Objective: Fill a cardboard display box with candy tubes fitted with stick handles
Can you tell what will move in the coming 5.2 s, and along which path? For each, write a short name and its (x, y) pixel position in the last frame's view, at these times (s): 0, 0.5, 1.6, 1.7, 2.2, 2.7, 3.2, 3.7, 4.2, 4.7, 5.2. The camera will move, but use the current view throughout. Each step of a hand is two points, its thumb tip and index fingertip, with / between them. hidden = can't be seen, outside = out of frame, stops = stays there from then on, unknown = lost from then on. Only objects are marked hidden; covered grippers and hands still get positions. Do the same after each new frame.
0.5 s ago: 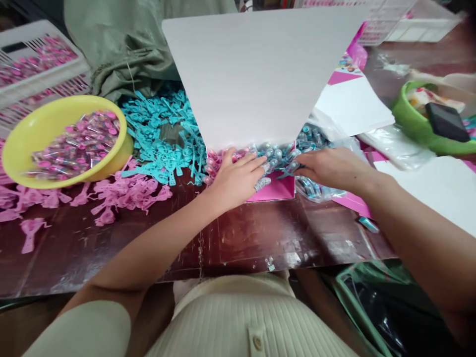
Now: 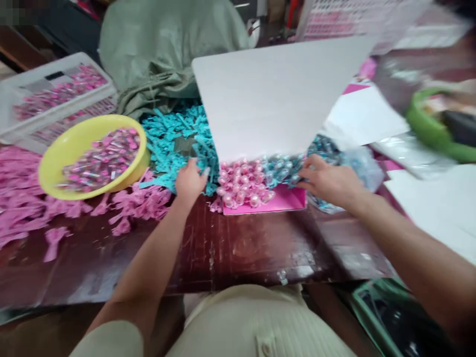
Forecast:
clear candy tube with blue cap: hidden hidden (280, 235) (282, 235) (272, 226) (259, 220) (270, 223) (292, 256) (288, 187) (290, 182) (281, 184)
clear candy tube with blue cap: hidden hidden hidden hidden hidden (317, 195) (280, 236) (291, 261) (293, 191) (296, 186) (286, 188)
pair of turquoise stick handles: hidden (189, 179) (267, 238) (268, 238) (261, 233) (254, 230) (260, 235) (271, 264) (277, 195) (280, 190) hidden
left hand: (204, 171)/(198, 161) (193, 181)/(194, 172) (261, 241)/(273, 235) (261, 242)/(275, 232) (260, 239)/(268, 237) (267, 241)/(263, 233) (268, 241)/(265, 239) (279, 258)/(280, 270) (259, 203)/(269, 201) (248, 185)/(251, 173) (232, 195)/(239, 186)
right hand: (298, 182)/(301, 178) (311, 178)/(314, 178) (276, 244)/(272, 236) (279, 245)/(276, 236) (310, 197)/(305, 190) (311, 206)/(307, 189) (280, 244)/(275, 234) (297, 265)/(282, 255) (286, 195)/(293, 191) (291, 190)/(300, 189) (286, 188)/(290, 189)

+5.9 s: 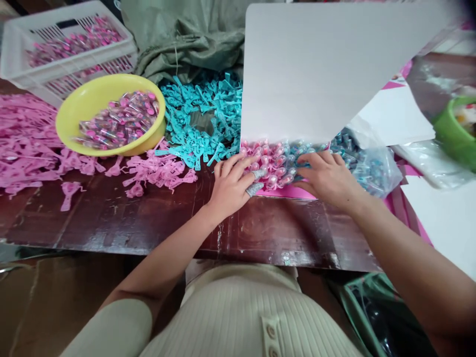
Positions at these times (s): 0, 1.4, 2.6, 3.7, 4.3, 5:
clear candy tube with blue cap: hidden hidden (297, 216) (295, 200) (309, 200) (386, 184)
clear candy tube with blue cap: hidden hidden hidden (306, 218) (325, 217) (391, 189)
pair of turquoise stick handles: hidden (216, 158) (283, 217) (288, 213) (302, 215) (358, 185)
left hand: (263, 185)/(260, 176) (222, 166)/(220, 156) (273, 216)/(285, 212) (299, 224)/(292, 222) (315, 223)/(304, 228) (324, 188)/(322, 186)
right hand: (296, 180)/(297, 173) (342, 174)/(344, 174) (296, 226)/(291, 210) (312, 225)/(304, 212) (340, 224)/(319, 203) (362, 195)/(359, 182)

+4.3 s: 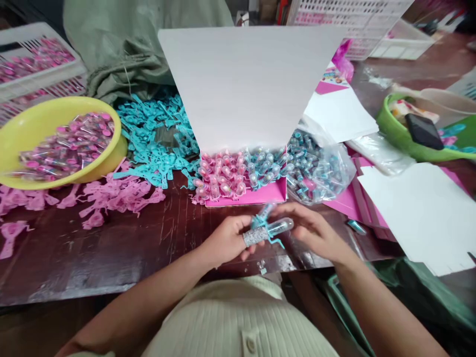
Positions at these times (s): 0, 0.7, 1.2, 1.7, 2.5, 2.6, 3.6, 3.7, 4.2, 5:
clear candy tube with blue cap: (267, 210) (328, 187) (288, 181) (275, 181) hidden hidden hidden hidden hidden hidden
clear candy tube with blue cap: (281, 226) (332, 191) (294, 183) (279, 185) hidden hidden hidden hidden hidden hidden
pair of turquoise stick handles: (262, 227) (306, 190) (278, 186) hidden hidden hidden hidden hidden hidden hidden
clear candy tube with blue cap: hidden hidden hidden hidden (309, 188) (306, 191) (246, 235) (243, 238) (260, 229) (245, 218)
pair of turquoise stick handles: hidden hidden hidden hidden hidden (183, 211) (235, 242) (235, 244) (248, 230) (238, 232)
left hand: (271, 234)/(266, 240) (275, 198)/(277, 195) (251, 185)/(258, 188) (183, 173)/(187, 163) unknown
right hand: (291, 233)/(276, 212) (311, 200)/(308, 187) (287, 185)/(286, 180) (279, 190)/(279, 183) (294, 187)/(297, 183) (294, 190)/(297, 185) (248, 241)/(239, 230) (249, 242)/(239, 232) (256, 238)/(256, 226) (265, 242)/(256, 231)

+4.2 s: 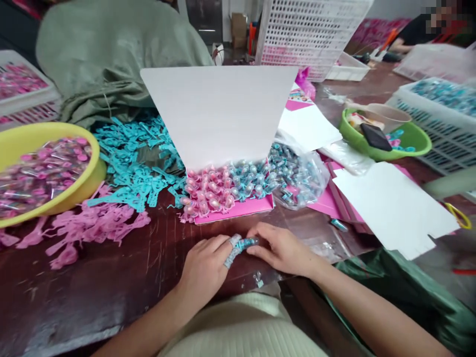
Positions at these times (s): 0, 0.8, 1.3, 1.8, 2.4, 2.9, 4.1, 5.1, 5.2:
clear candy tube with blue cap: (251, 242) (235, 233) (232, 240) (254, 222) (249, 206) hidden hidden hidden hidden
clear candy tube with blue cap: hidden (249, 248) (236, 253) (256, 230) (253, 208) hidden hidden hidden hidden
pair of turquoise stick handles: (239, 245) (230, 248) (220, 254) (233, 236) (243, 213) hidden hidden hidden hidden
clear candy tube with blue cap: hidden hidden hidden hidden hidden hidden (237, 251) (246, 229) (249, 230)
pair of turquoise stick handles: hidden hidden hidden hidden hidden (174, 199) (230, 255) (242, 244) (244, 244)
left hand: (220, 253)/(237, 242) (237, 255)/(235, 250) (220, 259)/(221, 259) (231, 249)/(218, 218) (165, 215)/(171, 198) (171, 204)/(177, 193) (226, 258)/(237, 255) (251, 253)/(246, 250) (256, 255)/(252, 249)
right hand: (248, 252)/(247, 239) (257, 255)/(247, 244) (239, 257)/(237, 256) (254, 237)/(250, 230) (252, 211)/(253, 205) (266, 193)/(266, 182) (245, 254)/(235, 250) (270, 249)/(262, 239) (265, 257)/(257, 247)

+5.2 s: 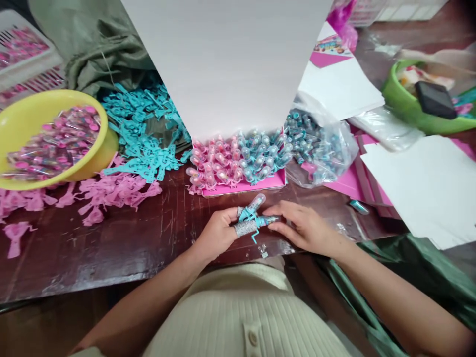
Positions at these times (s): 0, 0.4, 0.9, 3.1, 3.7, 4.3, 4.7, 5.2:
cardboard display box with lid: (239, 147) (239, 147) (239, 147) (243, 158) (240, 158) (242, 162) (241, 161) (245, 161)
clear candy tube with blue cap: (257, 202) (266, 209) (276, 203) hidden hidden hidden hidden hidden
clear candy tube with blue cap: (269, 219) (268, 221) (288, 215) hidden hidden hidden hidden hidden
pair of turquoise stick handles: (251, 216) (251, 220) (267, 222) hidden hidden hidden hidden hidden
left hand: (263, 227)/(259, 221) (256, 227)/(258, 218) (276, 221)/(272, 232) (184, 159)/(186, 160) (178, 170)/(173, 176) (183, 181)/(185, 184) (185, 181)/(183, 185) (184, 189)/(190, 189)
right hand: (272, 230)/(265, 220) (270, 223)/(269, 227) (286, 232)/(275, 194) (298, 158)/(301, 153) (291, 162)/(293, 161) (292, 169)/(288, 165) (294, 166)/(293, 166) (295, 171)/(294, 171)

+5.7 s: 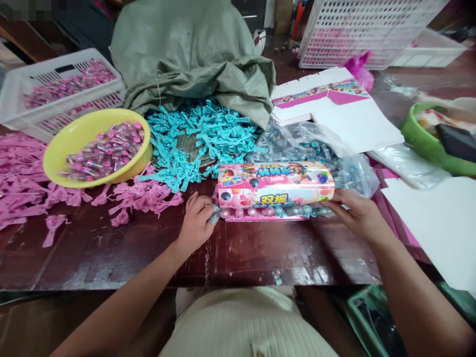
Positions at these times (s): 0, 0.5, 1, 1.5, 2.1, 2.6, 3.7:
cardboard display box with lid: (275, 190) (273, 188) (272, 193) (266, 191) (266, 195) stops
empty clear plastic bag: (411, 166) (411, 166) (411, 166) (411, 166) (419, 153) (437, 132) hidden
left hand: (216, 211)/(219, 211) (220, 212)/(221, 210) (199, 191)/(200, 184) (246, 188)/(257, 173) (226, 190)/(246, 181) (233, 178)/(253, 166) (317, 103)/(305, 121)
right hand: (324, 203)/(319, 201) (325, 207)/(317, 205) (343, 188)/(336, 174) (271, 186)/(269, 163) (376, 155)/(384, 150) (467, 101)/(466, 104) unknown

